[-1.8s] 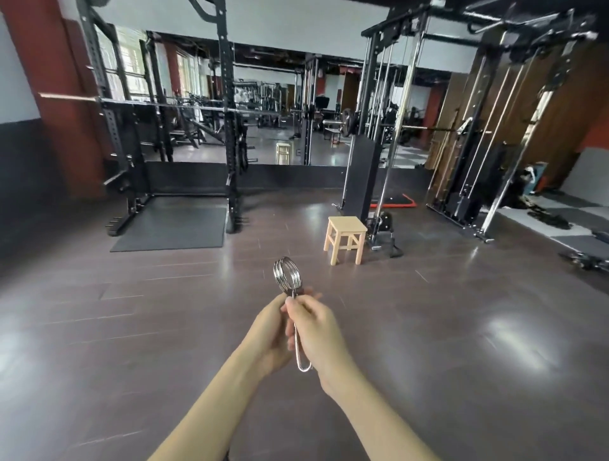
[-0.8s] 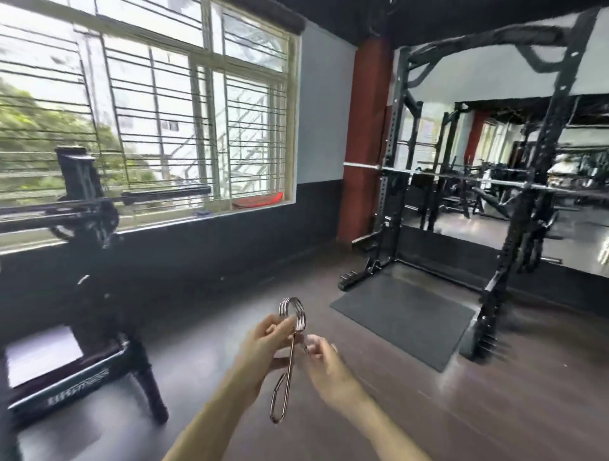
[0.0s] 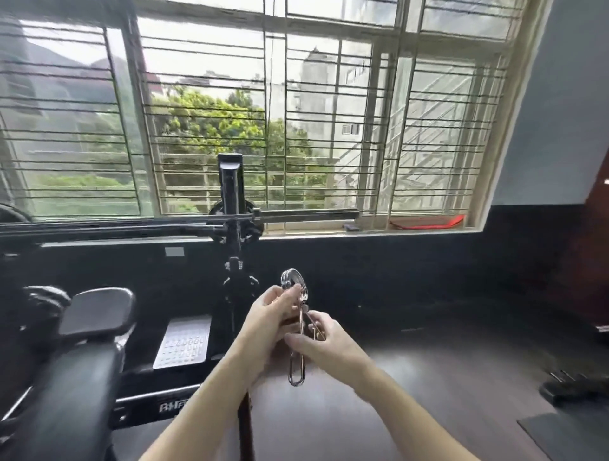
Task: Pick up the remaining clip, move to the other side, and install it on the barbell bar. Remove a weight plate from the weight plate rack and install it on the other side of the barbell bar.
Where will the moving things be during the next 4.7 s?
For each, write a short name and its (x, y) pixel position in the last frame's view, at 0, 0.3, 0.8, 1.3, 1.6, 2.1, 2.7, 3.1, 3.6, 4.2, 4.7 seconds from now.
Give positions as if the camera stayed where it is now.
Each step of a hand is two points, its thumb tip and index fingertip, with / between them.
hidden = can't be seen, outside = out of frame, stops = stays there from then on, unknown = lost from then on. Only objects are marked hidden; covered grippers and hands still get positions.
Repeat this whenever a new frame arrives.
metal spring clip: (299, 309) (315, 247) (299, 185) (247, 155) (236, 159) stops
left hand: (304, 288)/(298, 302) (316, 232)/(316, 238) (309, 181)/(297, 189) (240, 151)/(245, 153) (230, 153)/(224, 160) (229, 153)/(219, 157) (242, 142)/(236, 144) (292, 163)/(284, 167) (284, 181)/(279, 185) (247, 194)/(239, 195) (235, 205)/(225, 202)
right hand: (285, 338)/(292, 323) (312, 258)/(316, 249) (302, 192)/(307, 182) (263, 161)/(259, 164) (249, 164)/(247, 172) (241, 162)/(239, 168) (261, 165)/(262, 170) (303, 179)/(304, 180) (296, 196)/(296, 198) (248, 209)/(250, 222) (233, 213)/(242, 232)

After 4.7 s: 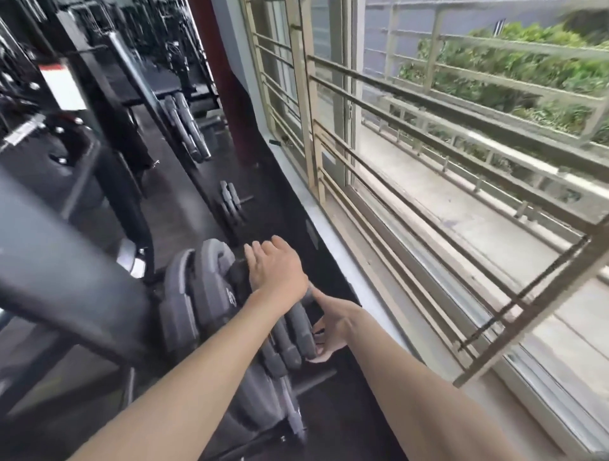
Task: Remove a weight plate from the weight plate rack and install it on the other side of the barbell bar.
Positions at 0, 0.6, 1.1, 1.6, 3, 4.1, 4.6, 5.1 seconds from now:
black 2.5 kg weight plate: (301, 325) (339, 276) outside hidden hidden outside stops
left hand: (293, 273)/(272, 245) (312, 244)/(304, 228) unknown
right hand: (297, 284)/(311, 334) (357, 254)/(325, 282) outside unknown

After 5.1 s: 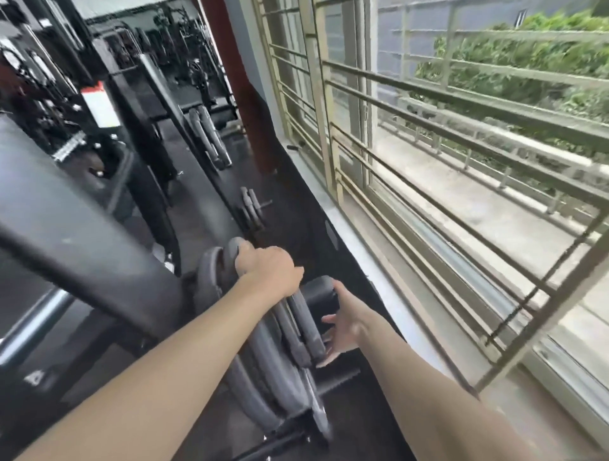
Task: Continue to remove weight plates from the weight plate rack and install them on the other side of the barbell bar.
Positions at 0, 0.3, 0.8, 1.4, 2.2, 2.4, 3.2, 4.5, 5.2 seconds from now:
black 2.5 kg weight plate: (304, 321) (319, 313) (372, 251) outside hidden hidden hidden outside outside
left hand: (294, 263)/(275, 264) (298, 263)/(290, 259) (352, 227)/(346, 202) unknown
right hand: (315, 279)/(316, 320) (321, 277)/(333, 327) (362, 241)/(363, 265) outside unknown

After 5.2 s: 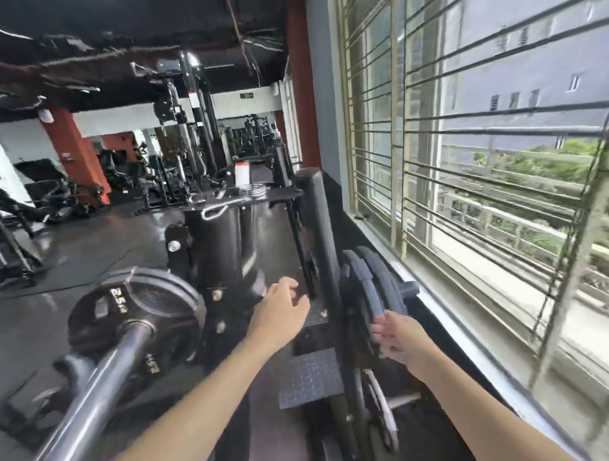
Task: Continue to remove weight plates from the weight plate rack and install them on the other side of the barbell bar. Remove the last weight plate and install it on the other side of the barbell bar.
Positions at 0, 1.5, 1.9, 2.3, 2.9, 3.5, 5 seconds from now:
black 2.5 kg weight plate: hidden (386, 311) (396, 310) (434, 284) (405, 249) outside outside
left hand: (305, 294)/(298, 286) (384, 268)/(381, 267) (391, 268)/(390, 266) (423, 262)/(418, 243) (387, 225)/(361, 211) outside outside
right hand: (385, 316)/(374, 325) (411, 283)/(395, 313) (412, 283)/(405, 318) (435, 270)/(433, 296) (429, 227)/(419, 242) (217, 421)/(221, 419) outside/(71, 455)

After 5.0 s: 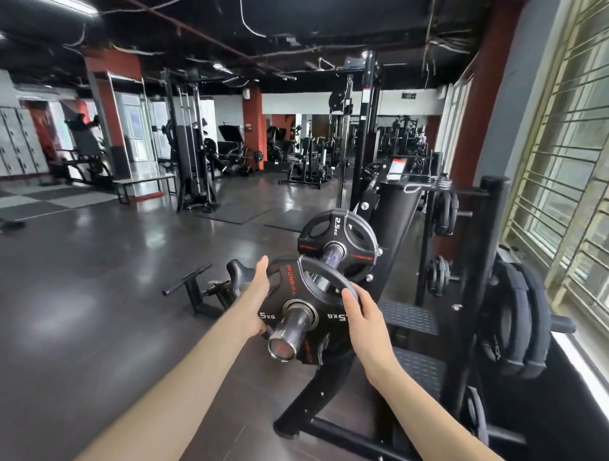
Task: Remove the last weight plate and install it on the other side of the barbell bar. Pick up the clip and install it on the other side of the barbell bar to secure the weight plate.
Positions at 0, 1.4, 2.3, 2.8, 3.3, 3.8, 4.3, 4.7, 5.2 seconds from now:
metal spring clip: (428, 185) (428, 185) (444, 167) (376, 181) (339, 211) (295, 351) (306, 355) (309, 345) (320, 344)
black 2.5 kg weight plate: (301, 313) (335, 253) stops
left hand: (269, 253)/(275, 284) (385, 179)/(376, 178) (415, 178)/(413, 196) (344, 211)/(359, 222) (295, 269)/(308, 286) (270, 292)/(270, 346) (290, 320)/(297, 360) (291, 318)/(306, 348) (292, 320)/(300, 340)
right hand: (346, 290)/(340, 280) (417, 222)/(408, 220) (413, 168)/(423, 167) (335, 208)/(355, 202) (298, 243)/(323, 247) (320, 408)/(346, 370) (367, 392)/(358, 370) (375, 387)/(356, 343) (365, 324)/(356, 353)

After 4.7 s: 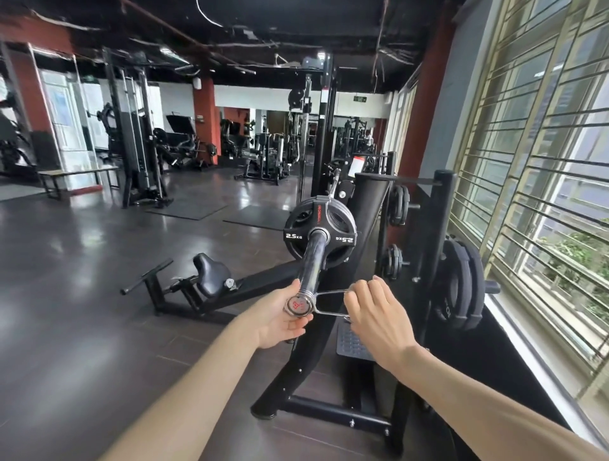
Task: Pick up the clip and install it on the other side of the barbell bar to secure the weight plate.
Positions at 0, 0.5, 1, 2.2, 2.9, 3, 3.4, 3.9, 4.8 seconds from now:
metal spring clip: (317, 304) (324, 303) (323, 305) (329, 265) (334, 243) stops
left hand: (303, 281)/(315, 306) (302, 284)/(306, 303) (303, 277)/(304, 300) (322, 244)/(321, 266) (326, 224)/(323, 243) (326, 225)/(322, 244) (324, 231)/(322, 244) (320, 223)/(310, 245) (313, 197)/(304, 200)
right hand: (371, 331)/(357, 296) (362, 282)/(355, 307) (344, 286)/(359, 326) (359, 264)/(355, 281) (360, 231)/(350, 255) (361, 230)/(353, 253) (359, 241)/(353, 251) (355, 213)/(360, 227) (337, 214)/(344, 207)

